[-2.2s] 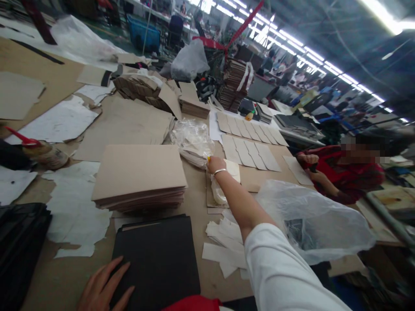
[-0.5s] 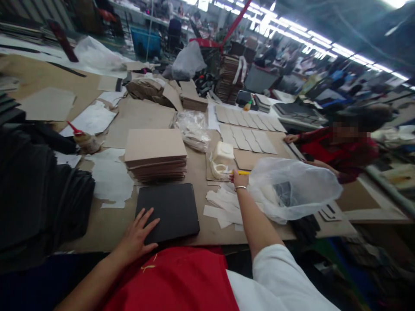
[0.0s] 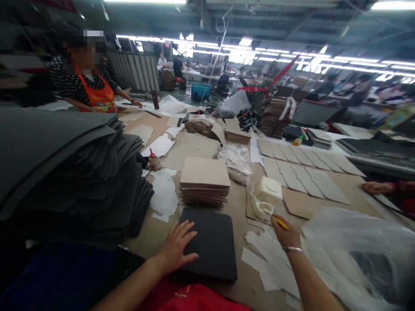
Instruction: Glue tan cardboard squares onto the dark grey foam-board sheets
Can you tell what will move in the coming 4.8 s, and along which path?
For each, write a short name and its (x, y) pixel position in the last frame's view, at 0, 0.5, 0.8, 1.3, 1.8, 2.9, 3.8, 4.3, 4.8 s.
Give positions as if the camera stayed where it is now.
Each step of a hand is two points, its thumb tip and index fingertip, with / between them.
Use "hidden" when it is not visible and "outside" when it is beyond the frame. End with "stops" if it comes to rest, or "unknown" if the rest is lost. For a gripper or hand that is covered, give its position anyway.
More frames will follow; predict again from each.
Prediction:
yellow-handled glue brush: (278, 221) (238, 167) (198, 158) (237, 153) (253, 168) (252, 213) (237, 243) stops
tan cardboard square: (205, 171) (205, 171) (205, 171) (205, 171) (206, 171) (209, 188) (204, 234) stops
left hand: (193, 255)/(196, 233) (215, 195)/(216, 181) (214, 193)/(215, 182) (212, 186)/(211, 181) (212, 187)/(209, 184) (204, 207)/(199, 197) (179, 231)/(177, 235) stops
right hand: (270, 220)/(268, 219) (232, 166)/(233, 169) (193, 156)/(195, 160) (232, 153)/(232, 157) (243, 163)/(242, 166) (240, 210)/(244, 209) (229, 240)/(230, 238) stops

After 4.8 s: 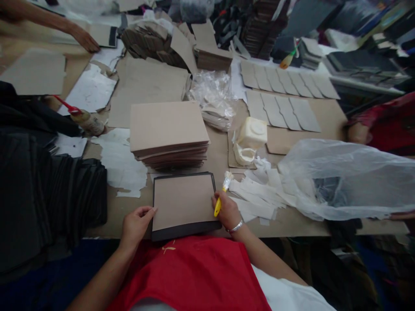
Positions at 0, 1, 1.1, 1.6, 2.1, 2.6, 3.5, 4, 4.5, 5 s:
yellow-handled glue brush: (221, 197) (231, 190) (226, 185) (195, 179) (255, 213) (242, 214) (257, 220) (249, 207) (229, 193) (216, 180)
white translucent strip: hidden hidden hidden hidden (240, 212) (235, 212) (242, 217) (225, 209) (191, 204) (185, 209)
white translucent strip: hidden hidden hidden hidden hidden hidden hidden (222, 205) (192, 205) (187, 209)
left hand: (155, 208)/(154, 211) (164, 210)/(171, 204) (170, 212)/(171, 205) (177, 216)/(172, 203) (179, 215)/(177, 203) (191, 219)/(191, 210) (235, 218)/(245, 211) (213, 194)/(212, 198) (170, 204)/(167, 201) (161, 207)/(163, 204)
right hand: (213, 198)/(213, 196) (219, 192)/(225, 182) (218, 185)/(216, 177) (187, 177)/(189, 180) (244, 210)/(241, 200) (236, 216)/(233, 213) (245, 219)/(247, 214) (235, 209)/(240, 202) (217, 197)/(222, 190) (211, 176)/(210, 180)

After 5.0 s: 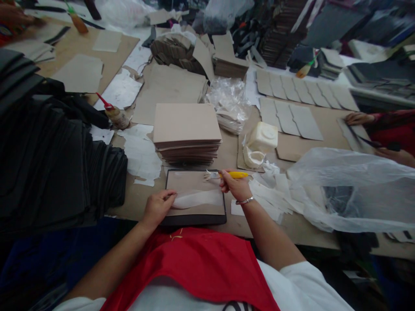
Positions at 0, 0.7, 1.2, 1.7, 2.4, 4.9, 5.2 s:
yellow-handled glue brush: (227, 175) (221, 187) (223, 169) (222, 168) (223, 169) (231, 204) (224, 185)
white translucent strip: (196, 199) (191, 189) (191, 174) (190, 173) (190, 173) (172, 224) hidden
left hand: (175, 194)/(176, 193) (177, 189)/(180, 188) (172, 173)/(171, 172) (172, 174)/(171, 169) (171, 172)/(172, 173) unknown
right hand: (223, 170)/(221, 175) (209, 191)/(211, 189) (213, 173)/(216, 169) (211, 173)/(215, 169) (213, 174)/(216, 168) (194, 213)/(202, 197) (200, 189)/(208, 175)

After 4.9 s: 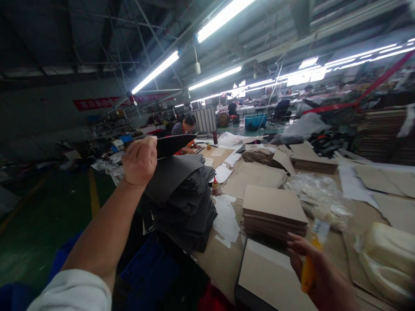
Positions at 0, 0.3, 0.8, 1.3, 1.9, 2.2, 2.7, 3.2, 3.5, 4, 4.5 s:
yellow-handled glue brush: (313, 255) (306, 242) (328, 310) (365, 303) (258, 261) (276, 251) outside (263, 191) (277, 184) (350, 225) (326, 244)
dark grey foam-board sheet: (172, 145) (232, 205) (279, 293) (275, 278) stops
tan cardboard square: (274, 203) (274, 203) (274, 203) (274, 203) (274, 203) (274, 203) (274, 203) (274, 203) (274, 203) (271, 203) (269, 192)
left hand: (161, 152)/(163, 142) (271, 276)/(280, 267) (254, 282)/(249, 260) outside/(268, 298) outside outside outside (290, 233)/(286, 217) (287, 226)/(284, 216) (283, 224)/(279, 214) (266, 201)/(262, 196)
right hand: (285, 252)/(290, 243) (288, 235)/(293, 233) outside/(311, 304) (349, 295)/(344, 283) (253, 256)/(254, 261) (273, 246)/(273, 250) outside (256, 189)/(258, 193) (275, 182)/(274, 186) (337, 217)/(337, 225) (313, 236)/(316, 235)

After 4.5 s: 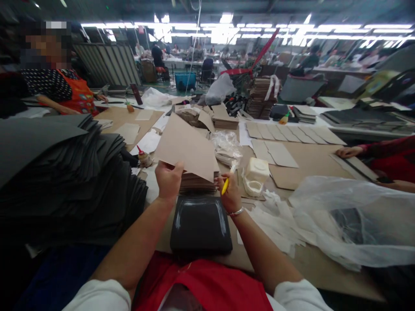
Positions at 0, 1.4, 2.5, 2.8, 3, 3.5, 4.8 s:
yellow-handled glue brush: (228, 180) (233, 221) (228, 220) (229, 221) (226, 223) (231, 220) (194, 192)
tan cardboard square: (187, 148) (200, 212) (198, 213) (198, 213) (194, 214) (198, 215) (200, 212)
left hand: (183, 159)/(179, 154) (178, 214)/(175, 222) (176, 215)/(173, 221) (176, 216)/(172, 222) (177, 217)/(174, 224) (177, 215)/(176, 215) (198, 219)/(201, 212)
right hand: (221, 177)/(223, 175) (224, 223)/(225, 221) (221, 224)/(223, 220) (220, 224)/(223, 220) (222, 225)/(224, 221) (224, 224)/(228, 219) (189, 189)/(191, 192)

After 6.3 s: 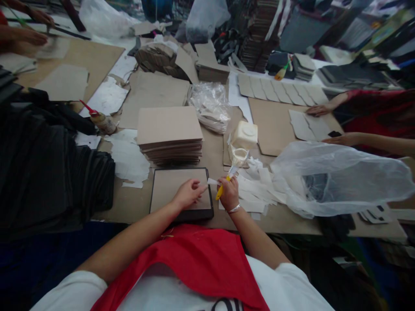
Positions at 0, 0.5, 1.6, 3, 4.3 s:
yellow-handled glue brush: (224, 182) (207, 181) (201, 181) (204, 171) (212, 161)
white translucent strip: (213, 182) (190, 191) (179, 193) (177, 173) (179, 172)
left hand: (206, 185)/(203, 185) (187, 185)/(188, 188) (171, 186)/(176, 187) (160, 171)/(156, 165) (161, 171)/(156, 165)
right hand: (219, 185)/(217, 181) (195, 194)/(200, 185) (188, 193)/(193, 184) (198, 175)/(199, 171) (202, 168)/(204, 162)

